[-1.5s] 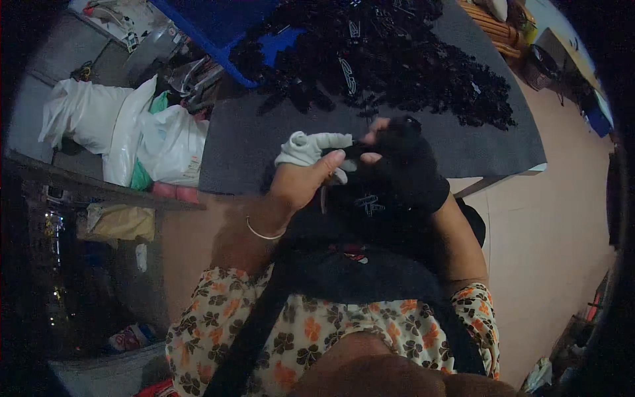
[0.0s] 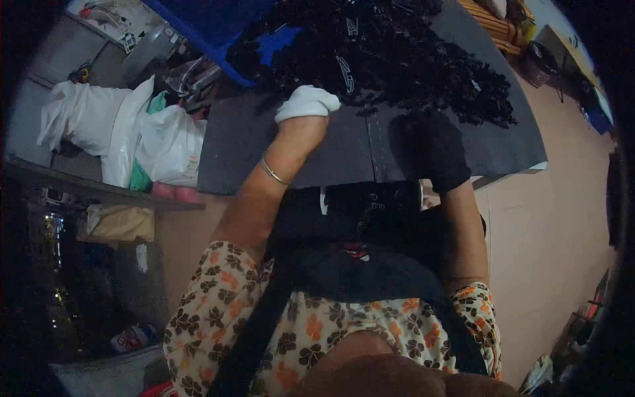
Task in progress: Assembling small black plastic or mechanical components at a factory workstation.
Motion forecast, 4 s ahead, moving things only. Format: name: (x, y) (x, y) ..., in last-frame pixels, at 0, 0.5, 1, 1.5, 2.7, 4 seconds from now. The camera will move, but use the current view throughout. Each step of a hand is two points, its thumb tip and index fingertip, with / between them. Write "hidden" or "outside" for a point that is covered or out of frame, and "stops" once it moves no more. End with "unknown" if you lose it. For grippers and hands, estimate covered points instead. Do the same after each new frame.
black plastic clip: hidden (329, 120) (347, 128) (353, 139) hidden hidden
black plastic clip: hidden hidden (293, 98) (293, 98) hidden (359, 141)
left hand: (328, 111)/(328, 102) (316, 120)/(319, 119) (329, 125)/(342, 116) (355, 153)/(360, 127) (304, 108)/(299, 102) (347, 150)/(352, 127)
right hand: (408, 131)/(411, 116) (404, 125)/(404, 113) (394, 136)/(392, 124) (377, 150)/(374, 137) (407, 135)/(407, 125) (374, 144)/(369, 140)

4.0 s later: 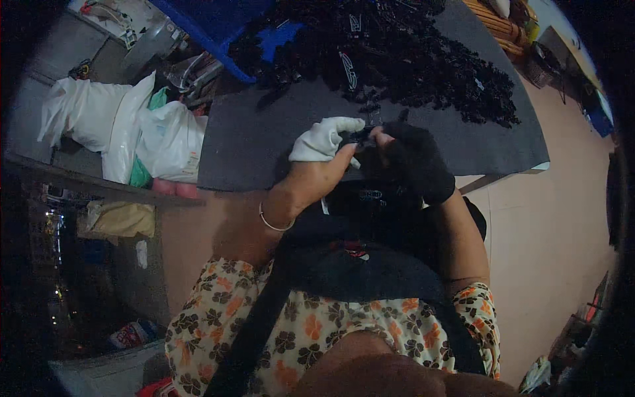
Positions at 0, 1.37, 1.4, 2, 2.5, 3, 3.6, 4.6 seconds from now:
black plastic clip: (361, 137) (357, 155) (357, 157) hidden hidden hidden hidden hidden
black plastic clip: hidden hidden hidden hidden (333, 86) (353, 123) (353, 136) (366, 121)
left hand: (349, 146)/(354, 123) (347, 162)/(349, 148) (345, 164)/(347, 150) (369, 80)/(360, 67) (332, 91)/(335, 78) (352, 132)/(356, 116) (357, 145)/(363, 123) (365, 154)/(372, 134)
right hand: (377, 141)/(372, 136) (360, 165)/(368, 150) (359, 167)/(367, 151) (402, 120)/(398, 106) (397, 126)/(405, 112) (386, 124)/(385, 119) (379, 153)/(378, 138) (373, 139)/(373, 137)

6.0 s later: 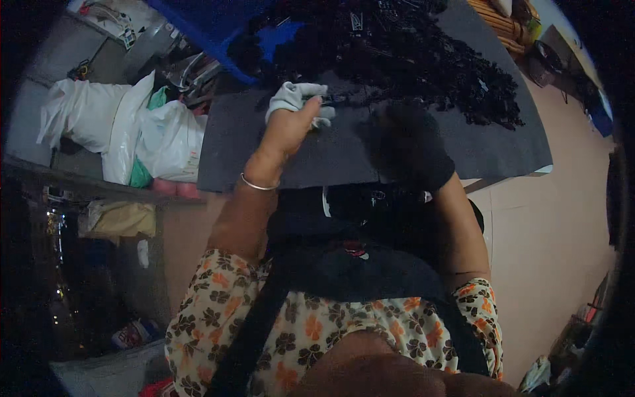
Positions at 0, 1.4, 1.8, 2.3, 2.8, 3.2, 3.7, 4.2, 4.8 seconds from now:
black plastic clip: (329, 101) (348, 139) (356, 155) hidden hidden hidden hidden hidden hidden
black plastic clip: (268, 101) (268, 101) (268, 101) (283, 94) (337, 113) (360, 135) (351, 139) (348, 154) (351, 157)
left hand: (320, 98)/(320, 85) (354, 147)/(352, 128) (354, 162)/(355, 142) (275, 102)/(278, 92) (322, 117)/(331, 104) (343, 130)/(358, 121) (347, 143)/(355, 125) (360, 157)/(360, 134) (355, 158)/(359, 141)
right hand: (379, 127)/(378, 123) (372, 155)/(368, 131) (369, 165)/(372, 145) (417, 114)/(416, 97) (421, 118)/(420, 103) (374, 142)/(371, 143) (378, 138)/(377, 126) (361, 176)/(354, 150) (366, 161)/(367, 145)

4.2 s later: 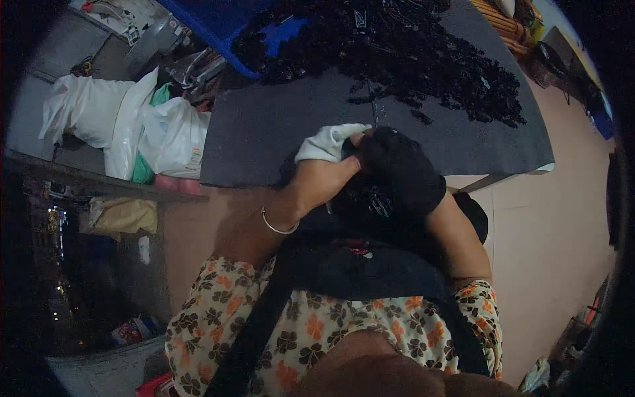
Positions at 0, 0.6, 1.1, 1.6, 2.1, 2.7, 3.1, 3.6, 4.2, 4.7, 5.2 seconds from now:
black plastic clip: hidden hidden hidden hidden (323, 80) (376, 122) (365, 132) (362, 143) (369, 165) (378, 166) (374, 168)
left hand: (363, 152)/(364, 129) (359, 152)/(362, 135) (349, 78)/(356, 69) (350, 76)/(347, 69) (328, 82)/(326, 75) (351, 125)/(355, 122) (346, 121)/(363, 113) (363, 147)/(366, 134) (364, 136)/(370, 119) (363, 68)/(358, 61) (348, 70)/(346, 59)
right hand: (364, 170)/(358, 144) (370, 155)/(371, 140) (424, 120)/(426, 110) (412, 132)/(417, 118) (410, 132)/(408, 121) (386, 147)/(384, 138) (382, 158)/(379, 141) (377, 152)/(382, 135) (389, 169)/(392, 158) (403, 110)/(401, 98) (393, 138)/(386, 121)

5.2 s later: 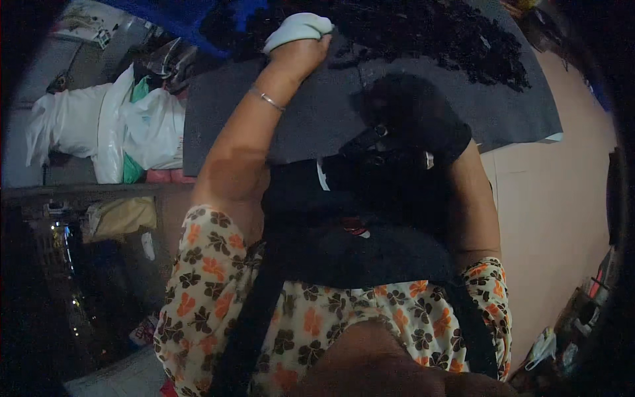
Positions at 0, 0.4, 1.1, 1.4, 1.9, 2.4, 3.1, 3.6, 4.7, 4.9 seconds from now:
black plastic clip: hidden (338, 56) (346, 95) (360, 85) (366, 80) (361, 115) (361, 135) hidden (368, 171) (368, 171)
left hand: (327, 34)/(324, 23) (316, 59)/(320, 48) (355, 105)/(357, 80) (350, 101)/(350, 82) (365, 122)/(377, 101) (347, 126)/(352, 112) (358, 120)/(362, 94) (348, 47)/(353, 40) (363, 103)/(370, 87) (360, 107)/(365, 88)
right hand: (384, 105)/(374, 87) (375, 117)/(373, 105) (385, 113)/(379, 99) (380, 100)/(383, 94) (371, 109)/(375, 109) (367, 129)/(375, 111) (385, 148)/(381, 129) (406, 69)/(410, 57) (380, 100)/(382, 83) (380, 101)/(381, 86)

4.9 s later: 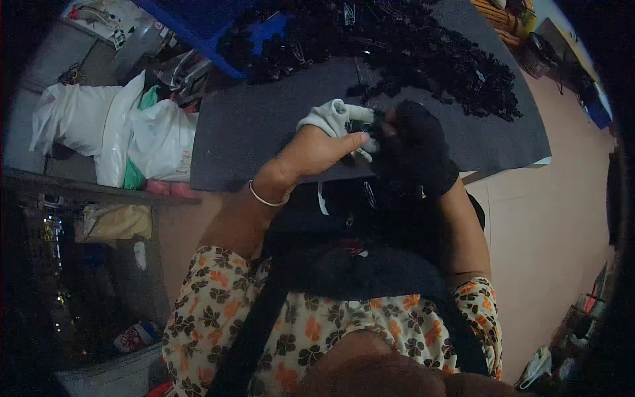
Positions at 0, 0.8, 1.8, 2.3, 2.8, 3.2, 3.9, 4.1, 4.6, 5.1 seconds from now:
black plastic clip: hidden hidden hidden (339, 96) (352, 112) (357, 128) (356, 140) (353, 144) hidden hidden
left hand: (366, 135)/(371, 119) (358, 137)/(363, 119) (368, 70)/(383, 59) (336, 105)/(340, 84) (345, 119)/(348, 99) (355, 137)/(362, 113) (356, 143)/(359, 130) (346, 150)/(349, 136) (315, 94)/(311, 76) (354, 228)/(368, 224)
right hand: (384, 132)/(386, 117) (372, 143)/(378, 123) (423, 103)/(424, 96) (445, 110)/(440, 92) (416, 112)/(415, 92) (378, 150)/(376, 138) (367, 149)/(372, 130) (363, 154)/(367, 137) (448, 124)/(451, 105) (445, 122)/(448, 111)

